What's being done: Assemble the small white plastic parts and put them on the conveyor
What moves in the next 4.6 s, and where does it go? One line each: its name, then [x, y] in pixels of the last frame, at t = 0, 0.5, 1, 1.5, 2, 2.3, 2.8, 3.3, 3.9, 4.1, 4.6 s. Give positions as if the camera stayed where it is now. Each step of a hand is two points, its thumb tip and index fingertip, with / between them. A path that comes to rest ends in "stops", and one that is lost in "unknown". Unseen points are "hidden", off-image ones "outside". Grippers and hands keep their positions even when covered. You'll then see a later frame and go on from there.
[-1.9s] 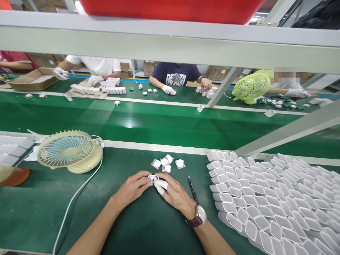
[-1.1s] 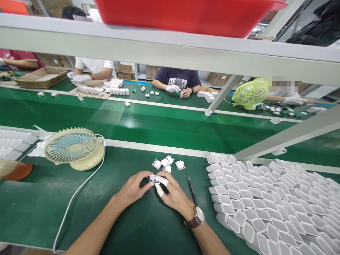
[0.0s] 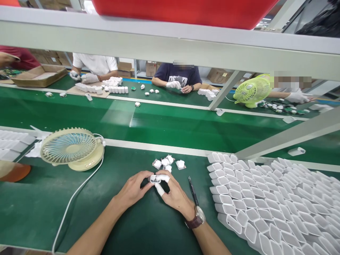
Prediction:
white plastic charger shell: [155, 178] [155, 179] [155, 178] [155, 177] [154, 177] [155, 178] [155, 181] [154, 178] [154, 179] [153, 178] [147, 169]
left hand: [151, 181]/[152, 175] [150, 182]/[152, 174] [150, 180]/[151, 173] [150, 181]/[152, 173] [150, 180]/[151, 173] [150, 180]/[152, 173] [155, 186]/[155, 172] [155, 185]/[153, 169] [155, 184]/[151, 167] [154, 180]/[153, 168] [145, 168]/[142, 166]
right hand: [158, 183]/[155, 177] [158, 184]/[154, 177] [158, 183]/[155, 178] [158, 183]/[154, 176] [158, 183]/[155, 175] [158, 184]/[152, 175] [160, 178]/[157, 173] [158, 185]/[156, 169] [157, 182]/[154, 170] [156, 183]/[156, 167] [151, 197]/[142, 193]

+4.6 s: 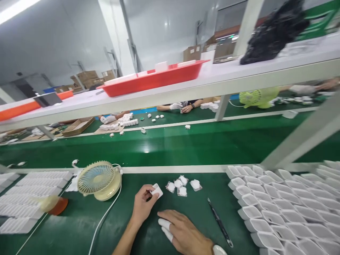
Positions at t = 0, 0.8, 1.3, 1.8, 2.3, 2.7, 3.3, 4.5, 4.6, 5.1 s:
white plastic charger shell: [157, 191] [163, 157] [178, 161] stops
white plastic charger shell: [267, 242] [267, 242] outside [193, 190] [156, 195] [156, 196] [161, 201] [162, 204] [163, 204] [167, 207]
small white circuit module: [195, 185] [195, 185] [195, 185] [195, 185] [195, 185] [196, 198] [189, 197] [166, 202] [166, 203] [170, 207]
left hand: [157, 191]/[155, 190] [172, 163]/[169, 159] outside [193, 198]/[194, 197] [154, 194]/[156, 187] [157, 204]/[156, 184] [160, 204]/[162, 191] [162, 207]/[162, 191] [162, 209]/[163, 192] [165, 213]/[168, 203]
right hand: [168, 225]/[159, 220] [166, 235]/[163, 227] unknown

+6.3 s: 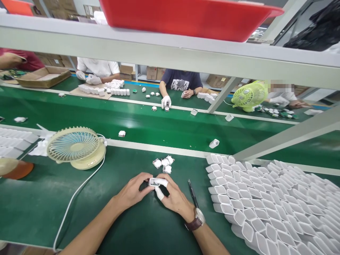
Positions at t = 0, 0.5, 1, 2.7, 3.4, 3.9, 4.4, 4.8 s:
white plastic charger shell: [155, 182] [155, 184] [160, 186] [197, 144] stops
white plastic charger shell: [224, 208] [224, 208] [224, 208] [229, 201] [141, 169] [140, 169] [143, 175] [146, 176]
small white circuit module: [122, 134] [122, 134] [122, 134] [122, 134] [122, 134] [160, 143] [156, 187] [166, 195]
left hand: [151, 186]/[153, 177] [154, 187]/[151, 170] [152, 184]/[152, 171] [228, 209]/[231, 213] [138, 171]/[138, 172] [141, 173]/[142, 160] [147, 181]/[148, 163] [149, 182]/[147, 162]
right hand: [158, 188]/[153, 181] [158, 184]/[151, 175] [153, 189]/[152, 173] [159, 188]/[151, 181] [169, 159]/[163, 152] [166, 143]/[161, 137] [167, 188]/[159, 178] [176, 199]/[162, 184]

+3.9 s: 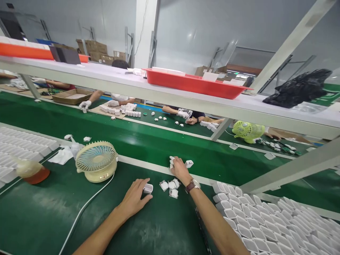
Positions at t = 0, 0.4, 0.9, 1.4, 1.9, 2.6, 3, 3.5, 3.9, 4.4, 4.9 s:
white plastic charger shell: [148, 188] [152, 194] [155, 197] [157, 195] [155, 193] [156, 193] [156, 194] [159, 197] [160, 196] [163, 194] [166, 194]
small white circuit module: [172, 164] [175, 198] [185, 209] [180, 201] [167, 185] [166, 182] [165, 183] [165, 186] [164, 187] hidden hidden
left hand: [149, 193]/[151, 179] [154, 203]/[156, 183] [155, 204]/[155, 182] [154, 201]/[157, 187] [152, 196]/[157, 183] [153, 197]/[159, 187] [153, 198]/[159, 188] [156, 205]/[162, 193] [155, 203]/[158, 194] [155, 205]/[160, 203] [155, 206]/[163, 204]
right hand: [173, 165]/[168, 158] [175, 214]/[167, 201] [183, 227]/[170, 207] [176, 216]/[169, 201] [168, 204]/[166, 187] [167, 206]/[164, 187] [167, 206]/[164, 188] [164, 207]/[163, 190] [167, 206]/[161, 195] [167, 210]/[163, 195] [167, 212]/[163, 198]

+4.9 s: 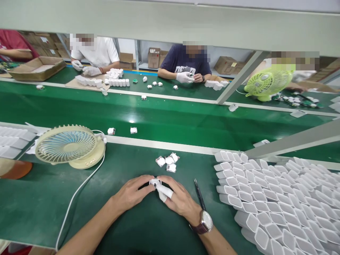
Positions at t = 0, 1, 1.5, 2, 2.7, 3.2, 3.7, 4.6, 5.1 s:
white plastic charger shell: [155, 183] [157, 181] [156, 189] [160, 187] [141, 131] [169, 137] stops
white plastic charger shell: [232, 201] [232, 201] [232, 201] [232, 201] [232, 201] [232, 200] [207, 181] [142, 163] [144, 162]
small white circuit module: [134, 130] [134, 130] [134, 130] [134, 130] [134, 130] [134, 130] [134, 130] [183, 138] [165, 150]
small white circuit module: [111, 131] [111, 131] [111, 131] [111, 131] [111, 131] [111, 131] [111, 131] [177, 139] [163, 145]
left hand: [149, 187]/[157, 185] [153, 187]/[156, 181] [156, 185]/[154, 171] [154, 186]/[151, 171] [142, 128]/[137, 128] [232, 204]/[236, 202] [215, 190]/[212, 189] [145, 170]/[142, 170] [144, 169]/[142, 170]
right hand: [162, 191]/[156, 180] [161, 187]/[157, 181] [161, 187]/[155, 175] [156, 191]/[155, 173] [156, 195]/[155, 180] [155, 193]/[152, 183] unknown

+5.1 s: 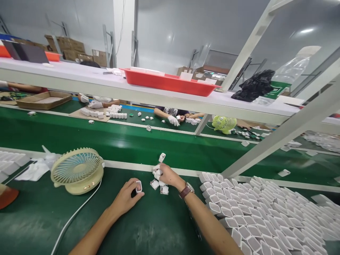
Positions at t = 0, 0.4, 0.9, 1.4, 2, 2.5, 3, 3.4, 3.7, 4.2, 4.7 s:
white plastic charger shell: [139, 186] [138, 188] [141, 196] [142, 199] [147, 198] [146, 197] [146, 197] [149, 200] [150, 205] stops
small white circuit module: [158, 174] [161, 198] [160, 212] [159, 211] [150, 197] [150, 203] [150, 202] [149, 205] [148, 210] hidden hidden
small white circuit module: [156, 169] [155, 176] stops
left hand: [141, 191]/[139, 192] [140, 191]/[139, 190] [144, 201]/[145, 184] [145, 205]/[146, 186] [149, 200]/[149, 183] [147, 197]/[148, 181] [148, 198]/[149, 181] [149, 201]/[150, 183] [150, 210]/[153, 190] [151, 208]/[154, 205] [151, 208]/[156, 207]
right hand: [160, 173]/[155, 169] [161, 199]/[152, 189] [167, 216]/[164, 202] [172, 215]/[165, 200] [163, 201]/[159, 184] [161, 203]/[158, 185] [160, 203]/[157, 186] [159, 205]/[155, 188] [158, 207]/[154, 194] [159, 208]/[153, 202] [160, 209]/[154, 202]

